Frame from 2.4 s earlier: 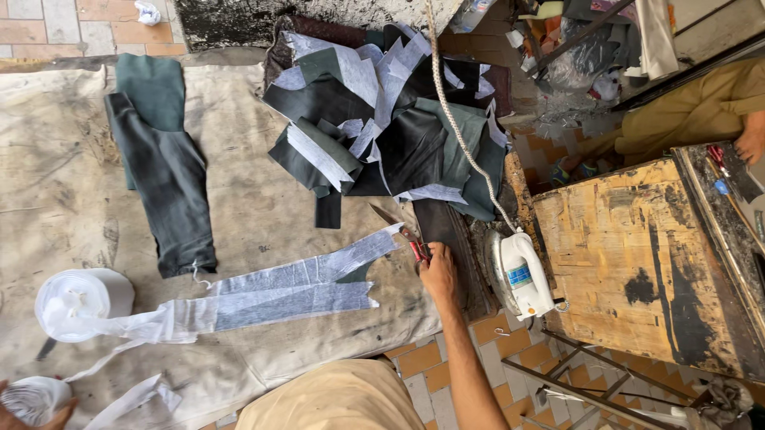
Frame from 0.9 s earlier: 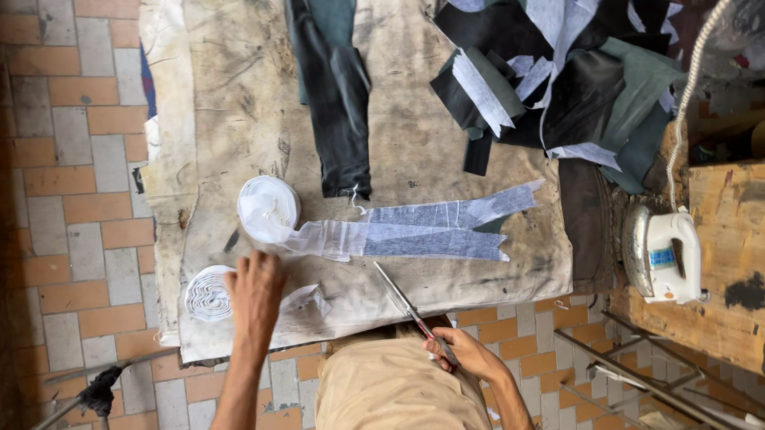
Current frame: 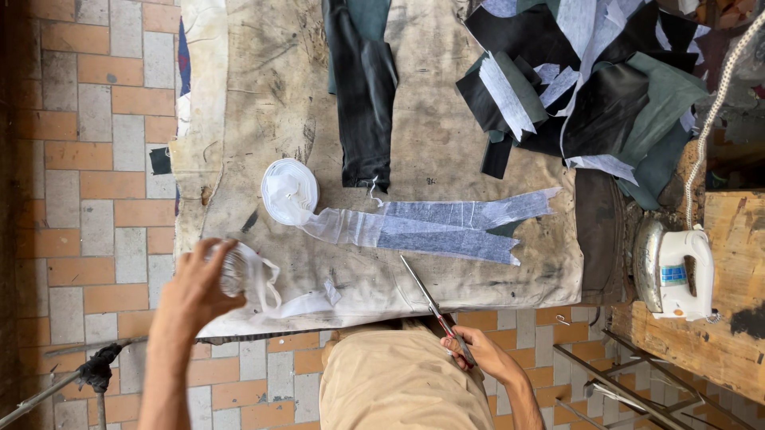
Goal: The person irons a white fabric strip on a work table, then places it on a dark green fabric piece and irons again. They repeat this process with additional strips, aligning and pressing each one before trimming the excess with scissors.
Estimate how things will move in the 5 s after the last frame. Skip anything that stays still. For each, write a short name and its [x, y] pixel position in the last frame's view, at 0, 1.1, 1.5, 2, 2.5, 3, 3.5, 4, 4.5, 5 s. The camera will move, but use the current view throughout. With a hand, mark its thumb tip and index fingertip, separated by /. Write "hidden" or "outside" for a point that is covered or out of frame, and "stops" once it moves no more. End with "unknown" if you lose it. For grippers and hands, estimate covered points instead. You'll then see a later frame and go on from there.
red-handled scissors: [440, 318] [441, 291] [438, 279] stops
loosely wound white fabric tape roll: [237, 271] [235, 252] [231, 253] [263, 278] [238, 274] [305, 316] [324, 320] [316, 353] [313, 327] [328, 327]
left hand: [240, 298]/[231, 237] [249, 280]/[233, 226] [257, 258]/[197, 232] [271, 300]/[260, 265] [250, 290]/[228, 256] [291, 348]/[310, 308] [313, 356]/[325, 321] [307, 360]/[288, 322] [322, 348]/[296, 302] [341, 343]/[308, 298]
right hand: [438, 337]/[445, 349] [441, 314]/[450, 309] [444, 298]/[449, 279] [446, 299]/[450, 281] [443, 291]/[446, 275] [358, 332]/[352, 282] [380, 335]/[386, 318] [399, 323]/[393, 308] [394, 288]/[392, 280] [373, 292]/[371, 284]

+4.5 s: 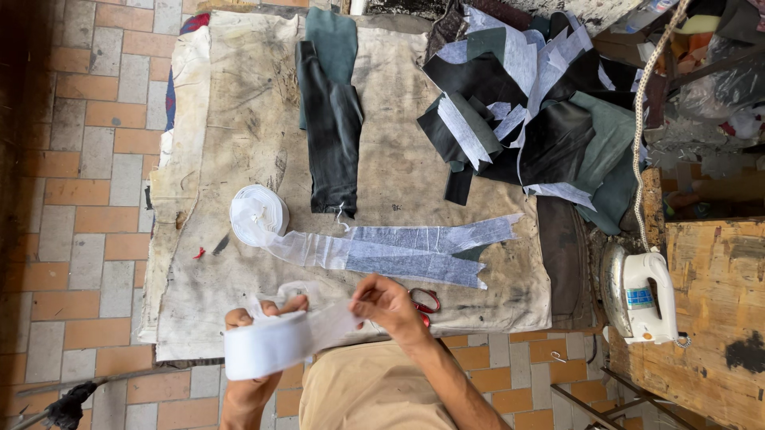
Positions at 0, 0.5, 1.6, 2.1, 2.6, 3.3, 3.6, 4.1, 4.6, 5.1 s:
red-handled scissors: [414, 303] [414, 303] [414, 303] [414, 303] [414, 303] [406, 302] [381, 324] [339, 339] [342, 314] [343, 305]
loosely wound white fabric tape roll: [268, 344] [282, 344] [309, 301] [326, 331] [203, 271] [211, 277] stops
left hand: [277, 366]/[256, 321] [296, 362]/[267, 316] [313, 327]/[353, 295] [324, 326]/[307, 282] [236, 260]/[211, 246] [327, 280]/[332, 260] [340, 274]/[340, 258] [339, 279]/[339, 266] stops
right hand: [353, 309]/[353, 302] [333, 312]/[333, 306] [323, 328]/[333, 271] [342, 338]/[340, 303] [441, 326]/[448, 311] [410, 329]/[414, 301] [375, 358]/[388, 367] [344, 359]/[329, 387] [345, 330]/[326, 353] [344, 318]/[330, 347]

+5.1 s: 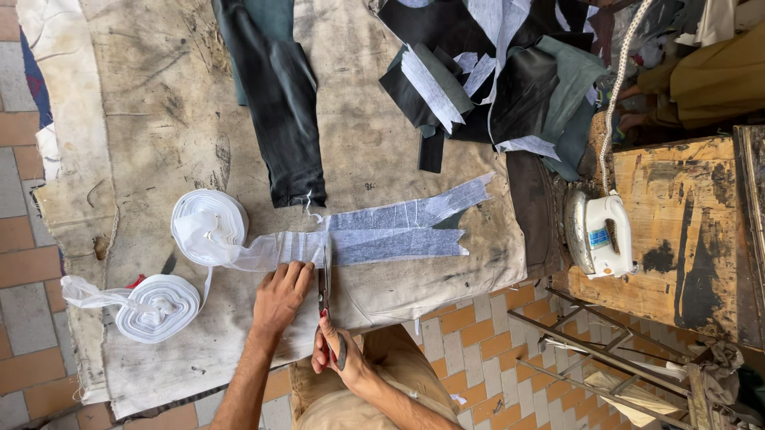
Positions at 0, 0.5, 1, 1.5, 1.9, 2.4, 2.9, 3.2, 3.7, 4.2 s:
red-handled scissors: [324, 301] [327, 289] [346, 301] [325, 336] [305, 328] [309, 332] [305, 304] [305, 302] [350, 275] [427, 138]
left hand: [313, 270]/[312, 257] [314, 270]/[311, 257] [312, 264]/[303, 252] [286, 272]/[289, 244] [292, 265]/[292, 248] [291, 260]/[283, 246] [284, 273]/[297, 246] [283, 274]/[297, 245] [283, 260]/[279, 240] [310, 242]/[291, 236]
right hand: [327, 313]/[316, 346] [325, 291]/[317, 322] [350, 310]/[343, 343] [337, 341]/[329, 381] [314, 332]/[303, 374] [315, 342]/[307, 380] [301, 315]/[295, 345] [304, 313]/[301, 345] [356, 300]/[365, 310] [431, 154]/[426, 136]

